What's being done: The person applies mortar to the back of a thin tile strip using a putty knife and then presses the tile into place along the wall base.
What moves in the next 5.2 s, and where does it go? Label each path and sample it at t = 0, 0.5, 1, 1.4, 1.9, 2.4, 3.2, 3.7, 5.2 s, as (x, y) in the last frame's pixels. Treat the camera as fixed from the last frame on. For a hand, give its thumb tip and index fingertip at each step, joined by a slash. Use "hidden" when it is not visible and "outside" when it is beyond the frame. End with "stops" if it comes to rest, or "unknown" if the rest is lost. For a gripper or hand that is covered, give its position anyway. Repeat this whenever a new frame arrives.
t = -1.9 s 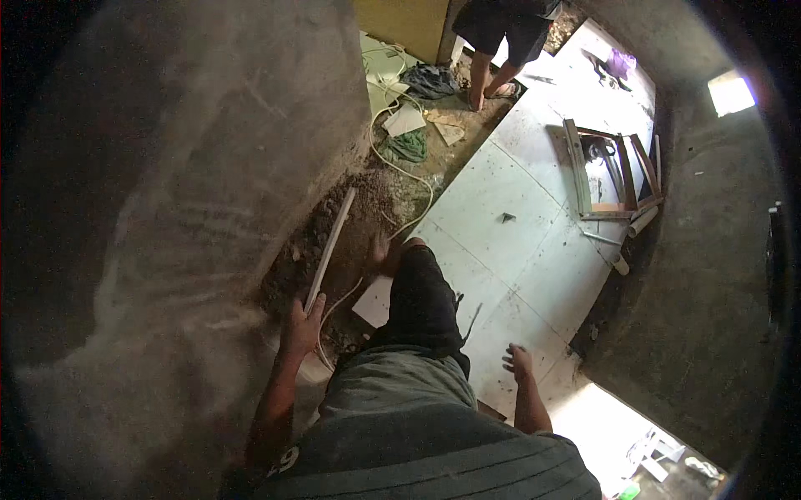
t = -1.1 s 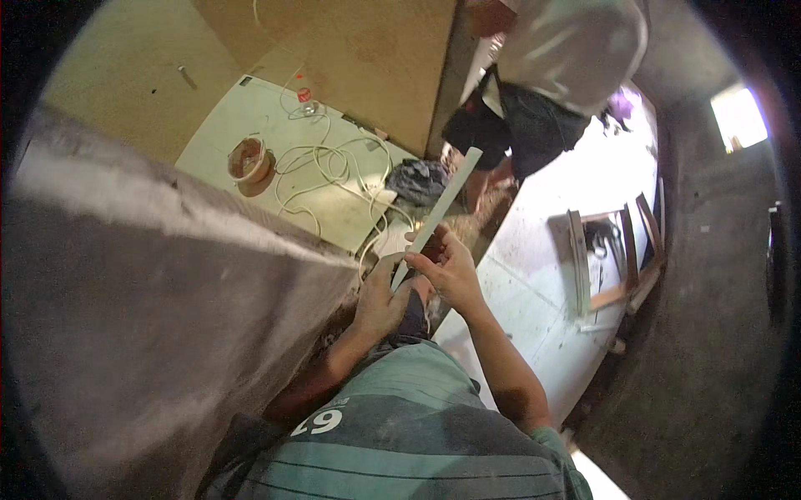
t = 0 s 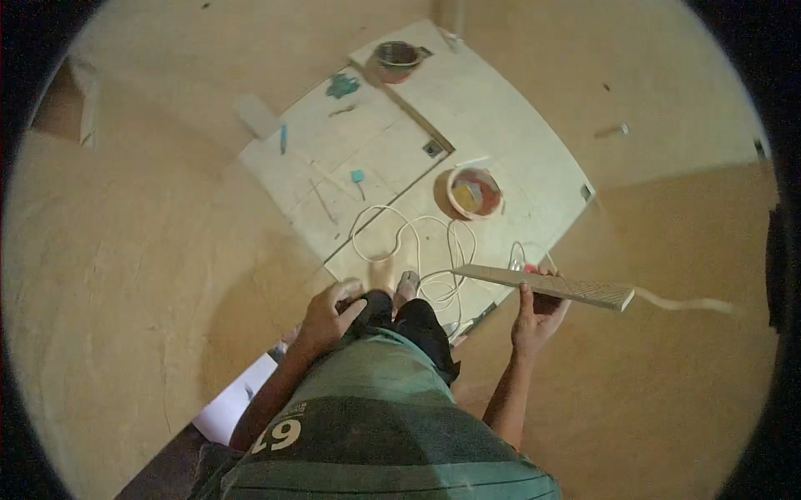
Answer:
thin beige tile strip: (546, 286) (507, 115) (344, 13) (246, 85) (268, 160) (274, 218) (288, 238) stops
left hand: (363, 304)/(355, 286) (329, 191)/(321, 192) (300, 66)/(306, 70) (235, 114)/(237, 115) (281, 185)/(288, 184) (280, 235)/(287, 232) (300, 254)/(307, 256) stops
right hand: (528, 286)/(558, 273) (487, 123)/(507, 97) (330, 28)/(335, 11) (255, 68)/(243, 67) (250, 134)/(249, 139) (256, 192)/(252, 192) (278, 216)/(274, 217) stops

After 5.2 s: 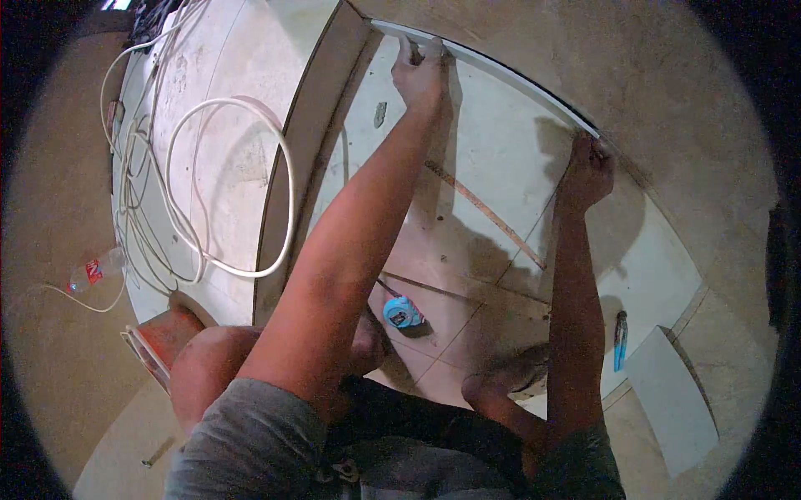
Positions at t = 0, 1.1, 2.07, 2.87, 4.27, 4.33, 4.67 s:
thin beige tile strip: (498, 70) (687, 124) (501, 99) (499, 84) (522, 82) stops
left hand: (439, 41)/(421, 29) (643, 135)/(619, 117) (478, 72)/(462, 75) (466, 59)/(432, 39) (459, 48)/(432, 33) (459, 49)/(435, 35) (465, 53)/(446, 43)
right hand: (582, 141)/(587, 143) (718, 202)/(742, 170) (568, 179)/(576, 174) (559, 147)/(567, 141) (581, 131)/(582, 132) stops

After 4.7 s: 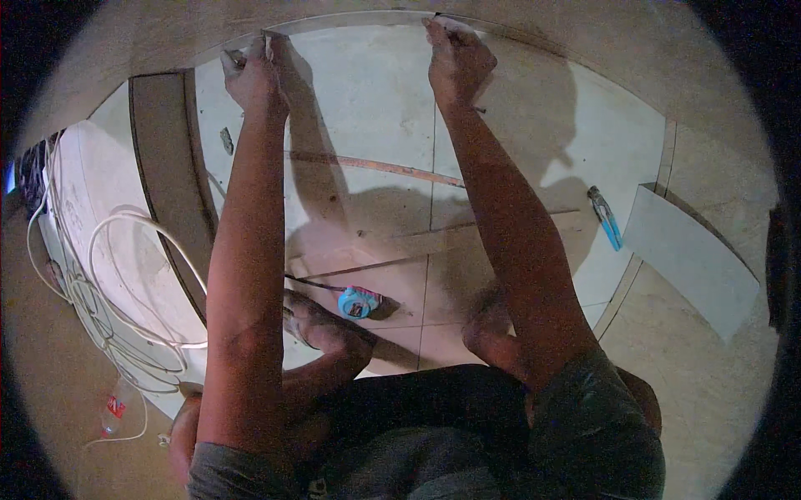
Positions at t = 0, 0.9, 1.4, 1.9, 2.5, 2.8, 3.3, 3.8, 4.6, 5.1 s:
thin beige tile strip: (335, 22) (335, 19) (325, 22) (331, 17) (322, 17) (327, 16) (324, 17) (330, 15) (338, 18) (338, 45)
left hand: (259, 36)/(242, 39) (262, 36)/(244, 36) (267, 40)/(253, 44) (267, 37)/(255, 42) (265, 37)/(247, 33) (267, 38)/(242, 35) (265, 42)/(247, 36) (273, 42)/(242, 47) (262, 44)/(251, 48) (267, 48)/(259, 51)
right hand: (428, 23)/(431, 28) (426, 19)/(429, 26) (423, 21)/(434, 27) (426, 17)/(440, 39) (422, 17)/(435, 43) (414, 24)/(428, 36) (384, 39)/(416, 22) (380, 38)/(385, 43) (390, 34)/(401, 35) (408, 54)/(427, 47)

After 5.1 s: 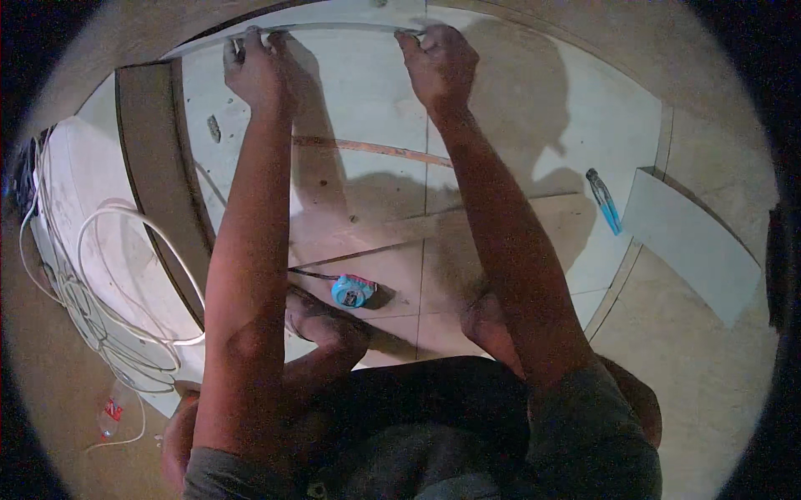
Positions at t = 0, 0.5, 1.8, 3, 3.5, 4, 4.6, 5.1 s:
thin beige tile strip: (333, 27) (389, 39) (434, 88) stops
long metal nail: (477, 86) (477, 86) (477, 86) (477, 86) (474, 125) (482, 132) (474, 29) (471, 24)
left hand: (261, 31)/(253, 35) (327, 44)/(299, 13) outside/(429, 7) outside/(428, 12) (434, 2)/(427, 20) (440, 0)/(417, 14) outside/(419, 11) (442, 2)/(422, 9)
right hand: (404, 35)/(424, 29) (498, 74)/(509, 70) (558, 101)/(564, 103) (560, 100)/(566, 104) (450, 124)/(462, 110) (473, 138)/(482, 130) (464, 40)/(470, 42) (459, 38)/(465, 42)

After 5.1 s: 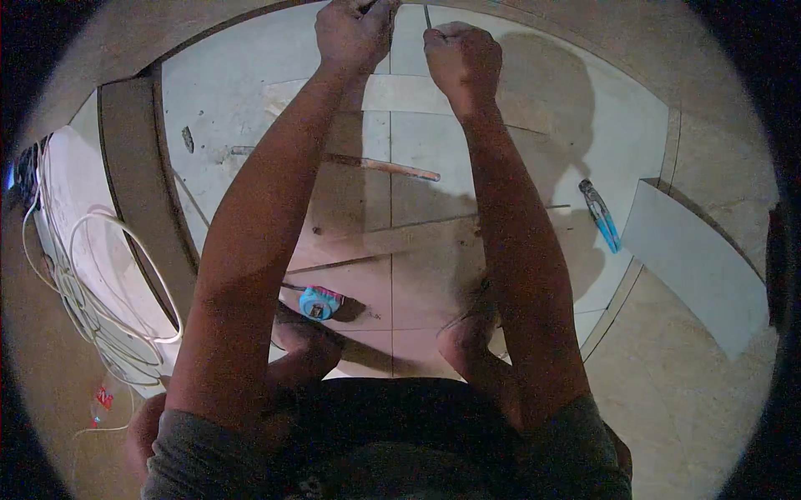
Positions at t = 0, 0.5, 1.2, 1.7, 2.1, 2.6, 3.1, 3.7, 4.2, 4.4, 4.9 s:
long metal nail: (427, 18) (428, 18) (430, 21) (427, 24) (427, 24) (426, 24) (429, 23) (441, 26) (442, 27) (437, 20) (430, 25)
left hand: outside/(384, 8) outside/(391, 7) outside/(391, 9) outside/(386, 6) outside/(383, 11) (395, 1)/(387, 11) outside/(383, 6) (408, 3)/outside (359, 24)/(352, 18) (222, 83)/(209, 79) (206, 123)/(199, 118)
right hand: (431, 37)/(440, 42) (425, 35)/(441, 42) (425, 41)/(444, 44) (424, 50)/(447, 49) (428, 51)/(438, 47) (430, 50)/(435, 48) (429, 50)/(440, 48) (442, 50)/(461, 45) (450, 50)/(469, 54) (436, 51)/(453, 55) (447, 67)/(447, 50)

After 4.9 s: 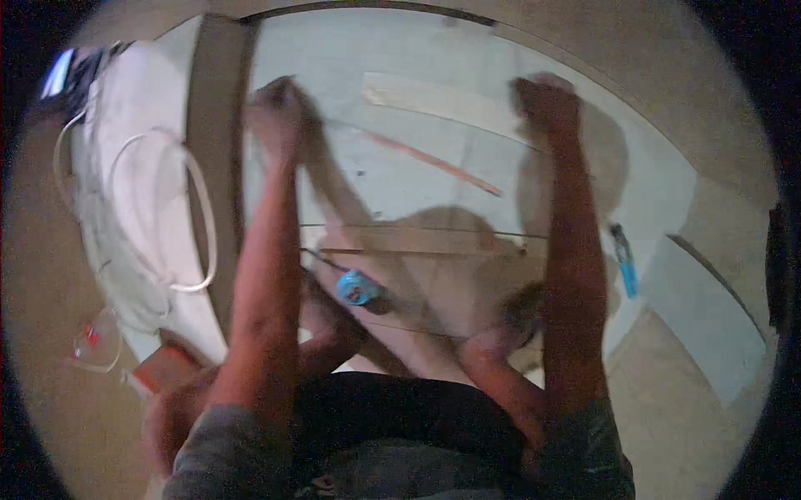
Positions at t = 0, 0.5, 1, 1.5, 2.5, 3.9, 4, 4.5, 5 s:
left hand: (295, 88)/(289, 81) (310, 71)/(300, 68) (502, 50)/(483, 45) (500, 46)/(485, 41) (504, 38)/(492, 31) (504, 43)/(490, 37) (503, 41)/(490, 34) stops
right hand: (524, 103)/(527, 88) (530, 117)/(527, 90) (515, 83)/(528, 86) stops

